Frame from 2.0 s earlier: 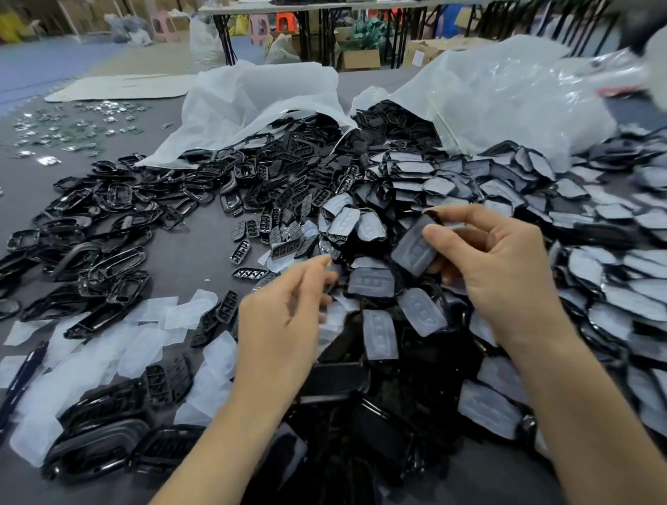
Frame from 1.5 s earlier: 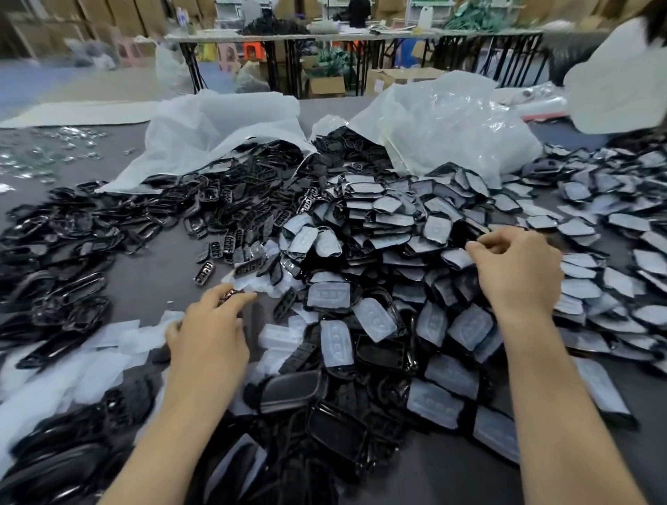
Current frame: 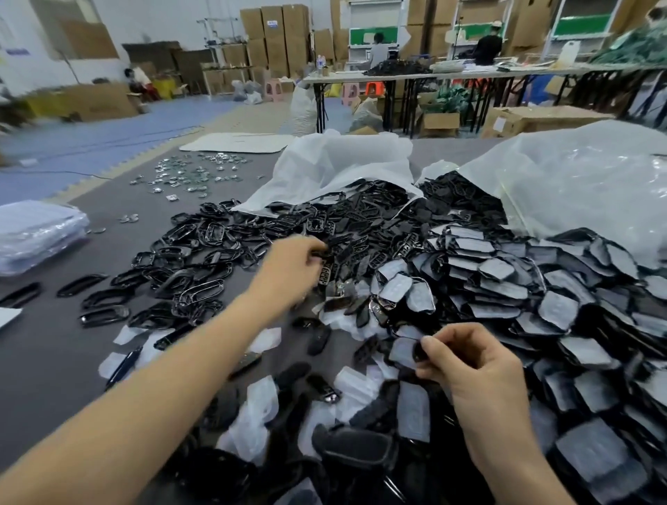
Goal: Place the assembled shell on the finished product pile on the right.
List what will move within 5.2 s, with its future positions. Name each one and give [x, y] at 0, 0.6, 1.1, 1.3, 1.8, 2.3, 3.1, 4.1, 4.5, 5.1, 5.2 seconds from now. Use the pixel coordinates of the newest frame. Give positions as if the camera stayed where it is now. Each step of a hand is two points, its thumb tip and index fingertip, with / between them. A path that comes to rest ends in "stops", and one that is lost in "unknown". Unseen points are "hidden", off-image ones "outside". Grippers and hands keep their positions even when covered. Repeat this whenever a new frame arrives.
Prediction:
black button insert: [421, 352] [422, 349] [435, 331] [438, 327] [439, 324] [432, 323] [443, 321] [430, 328] [447, 328] [417, 335] [418, 335]
glossy black key shell frame: [321, 252] [328, 235] [402, 320] [397, 324] [404, 327] [396, 321] [402, 323] [398, 312] [415, 326] [415, 332] [416, 334]
left hand: [312, 256]/[324, 243] [329, 249]/[336, 226] [385, 330]/[395, 309] [381, 331]/[387, 312] [389, 343]/[390, 311] [386, 340]/[383, 305] [393, 339]/[391, 306] [388, 337]/[388, 307] [396, 342]/[405, 324] [399, 345]/[418, 326] [401, 347]/[420, 326]
right hand: [420, 339]/[428, 342] [421, 341]/[413, 333] [432, 333]/[452, 295] [439, 332]/[439, 319] [454, 330]/[435, 320] [438, 331]/[438, 304] [448, 328]/[442, 316] [432, 333]/[452, 329] [435, 333]/[448, 308] [420, 335]/[421, 321] [416, 338]/[423, 322]

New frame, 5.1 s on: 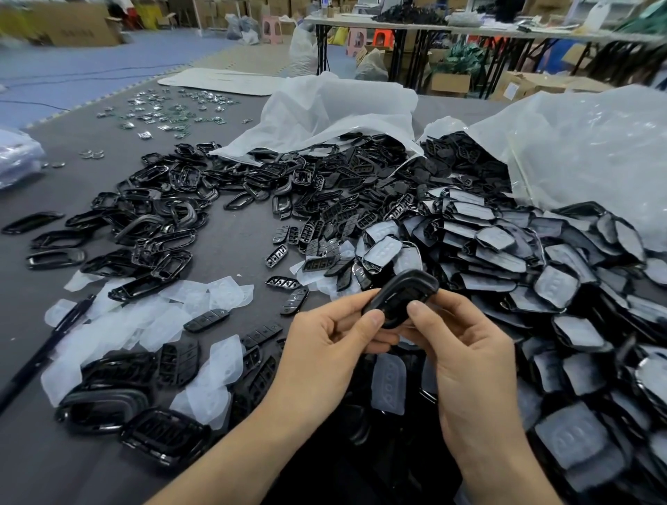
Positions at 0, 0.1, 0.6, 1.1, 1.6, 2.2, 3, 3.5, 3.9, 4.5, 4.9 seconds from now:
black button insert: [402, 302] [403, 303] [411, 304] [410, 302] [398, 306] [384, 310] [218, 252] [266, 261] [364, 313] [368, 317] [368, 318]
glossy black key shell frame: [400, 299] [401, 300] [410, 303] [411, 300] [407, 313] [384, 310] [216, 252] [264, 260] [362, 313] [366, 316] [366, 318]
translucent protective film: hidden hidden hidden hidden hidden hidden [312, 279] [340, 267] [409, 301] [409, 301] [414, 299]
left hand: [381, 311]/[404, 292] [382, 314]/[407, 292] [385, 321]/[405, 297] [384, 313]/[396, 270] [387, 315]/[403, 290] [366, 305]/[373, 288] [206, 245]/[218, 247] [251, 245]/[266, 264] [361, 295]/[376, 303] [367, 297]/[384, 303] [368, 299]/[388, 306]
right hand: [405, 302]/[408, 287] [400, 305]/[410, 288] [400, 309]/[396, 296] [421, 300]/[409, 304] [420, 300]/[413, 299] [395, 306]/[405, 306] [305, 277]/[311, 267] [348, 254]/[345, 264] [412, 285]/[420, 276] [401, 290]/[408, 290] [409, 289]/[405, 293]

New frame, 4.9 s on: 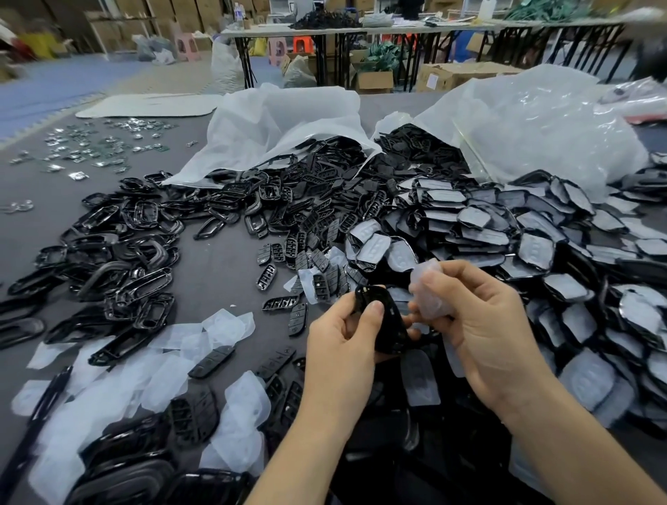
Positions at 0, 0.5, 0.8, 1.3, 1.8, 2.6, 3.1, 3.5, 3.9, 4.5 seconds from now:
glossy black key shell frame: [381, 319] [387, 321] [389, 321] [397, 321] [396, 317] [411, 327] [415, 326] [415, 321] [414, 309] [413, 308]
translucent protective film: [429, 289] [426, 294] [411, 303] [409, 327] [408, 320] [411, 323] [416, 323] [415, 319] [414, 309] [413, 308]
left hand: [379, 300]/[400, 302] [381, 304]/[398, 301] [383, 304]/[402, 303] [415, 312]/[416, 321] [405, 320]/[415, 299] [397, 326]/[431, 298] [407, 326]/[434, 299] [398, 311]/[422, 291] [397, 298]/[417, 284] [406, 321]/[426, 284]
right hand: [425, 281]/[419, 286] [434, 268]/[433, 285] [420, 288]/[415, 276] [397, 309]/[403, 306] [390, 306]/[401, 297] [399, 301]/[402, 281] [400, 293]/[409, 292] [412, 282]/[429, 290] [417, 277]/[413, 272] [418, 279]/[412, 279]

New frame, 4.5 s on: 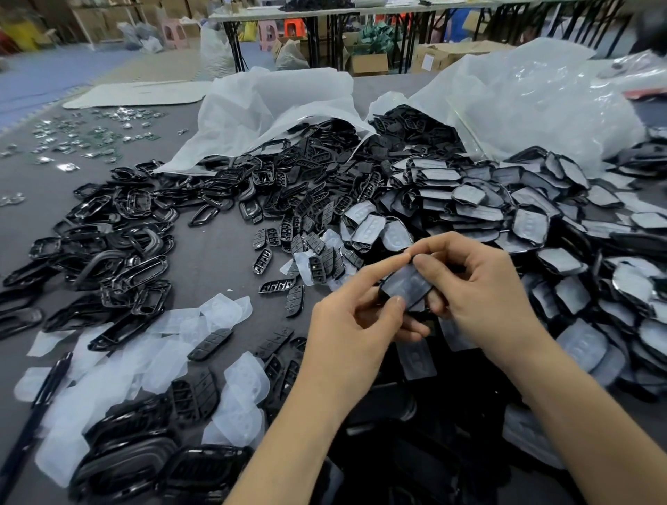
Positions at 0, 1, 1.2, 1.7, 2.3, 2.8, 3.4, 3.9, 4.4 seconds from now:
glossy black key shell frame: [407, 284] [419, 286] [392, 272] [393, 276] [382, 274] [391, 284] [388, 279] [388, 284] [375, 298]
translucent protective film: [407, 284] [419, 285] hidden hidden hidden [394, 282] [388, 279] [388, 284] [377, 298]
left hand: [401, 298]/[420, 259] [417, 291]/[429, 276] [372, 272]/[387, 263] [367, 270]/[386, 270] [360, 262]/[391, 261] [377, 282]/[402, 276] [389, 288]/[381, 234] [383, 293]/[395, 265] [380, 286]/[379, 292]
right hand: [413, 257]/[406, 257] [422, 259]/[425, 276] [417, 277]/[404, 266] [413, 268]/[397, 266] [400, 270]/[400, 265] [412, 266]/[398, 267] [396, 274]/[385, 270] [403, 266]/[391, 273] [384, 277]/[376, 282]

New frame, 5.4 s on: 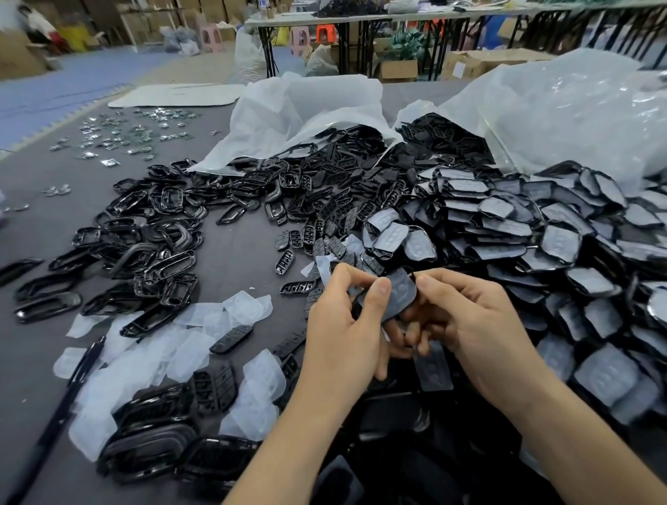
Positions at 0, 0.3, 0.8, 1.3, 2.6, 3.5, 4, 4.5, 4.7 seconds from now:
glossy black key shell frame: [388, 296] [391, 297] [393, 295] [402, 301] [419, 299] [425, 301] [414, 305] [392, 295] [400, 297]
translucent protective film: [391, 295] [394, 295] [395, 294] [404, 300] [419, 298] [425, 301] [413, 304] [392, 294] [400, 296]
left hand: [382, 277]/[379, 296] [383, 277]/[380, 295] [384, 275]/[390, 291] [405, 291]/[405, 294] [430, 304]/[427, 293] [431, 310]/[430, 294] [427, 324]/[422, 294] [400, 291]/[391, 294] [403, 294]/[391, 296]
right hand: [412, 279]/[397, 299] [407, 294]/[403, 296] [433, 285]/[399, 294] [412, 304]/[404, 310] [414, 313]/[417, 319] [425, 306]/[428, 327] [425, 294]/[418, 292] [419, 279]/[407, 284] [412, 278]/[406, 291]

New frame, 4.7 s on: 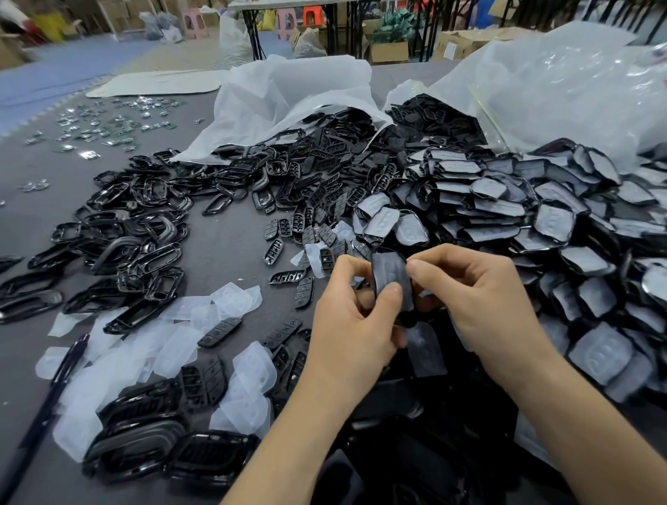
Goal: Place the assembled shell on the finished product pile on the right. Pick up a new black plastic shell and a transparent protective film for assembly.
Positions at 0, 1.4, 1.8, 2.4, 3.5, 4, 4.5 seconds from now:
glossy black key shell frame: [392, 282] [382, 291] [570, 194] hidden hidden hidden hidden
translucent protective film: [392, 281] [383, 291] [570, 194] hidden hidden hidden hidden
left hand: [396, 279]/[384, 282] [370, 273]/[378, 286] [385, 264]/[397, 261] unknown
right hand: [404, 263]/[398, 275] [394, 274]/[390, 274] [587, 181]/[607, 178] unknown

